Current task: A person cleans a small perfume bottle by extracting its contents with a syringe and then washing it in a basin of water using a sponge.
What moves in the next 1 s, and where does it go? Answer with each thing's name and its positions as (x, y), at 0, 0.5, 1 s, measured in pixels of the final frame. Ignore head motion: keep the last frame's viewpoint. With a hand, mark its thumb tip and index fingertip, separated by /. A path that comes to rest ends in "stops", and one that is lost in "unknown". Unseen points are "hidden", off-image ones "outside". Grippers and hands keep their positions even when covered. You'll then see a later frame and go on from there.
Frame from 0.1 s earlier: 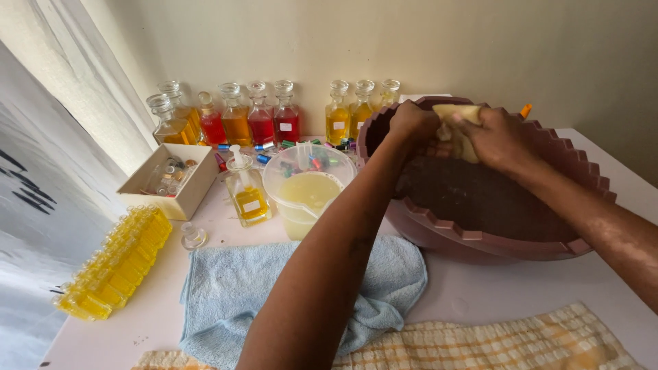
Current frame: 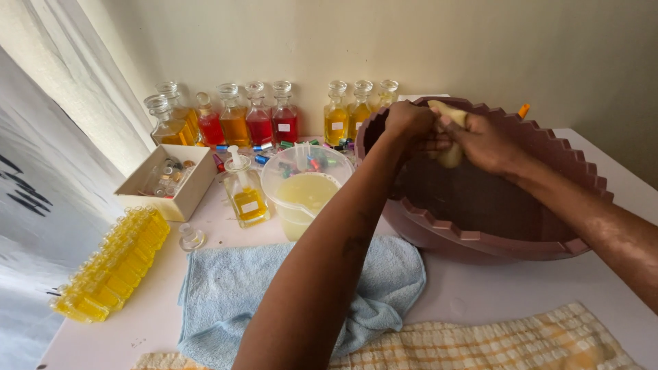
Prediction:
yellow sponge: (450, 132) (448, 139) (444, 170)
left hand: (428, 115)/(413, 109) (431, 111)/(419, 112) (435, 142)/(421, 140)
right hand: (432, 125)/(429, 138) (452, 124)/(460, 138) (442, 179)/(438, 170)

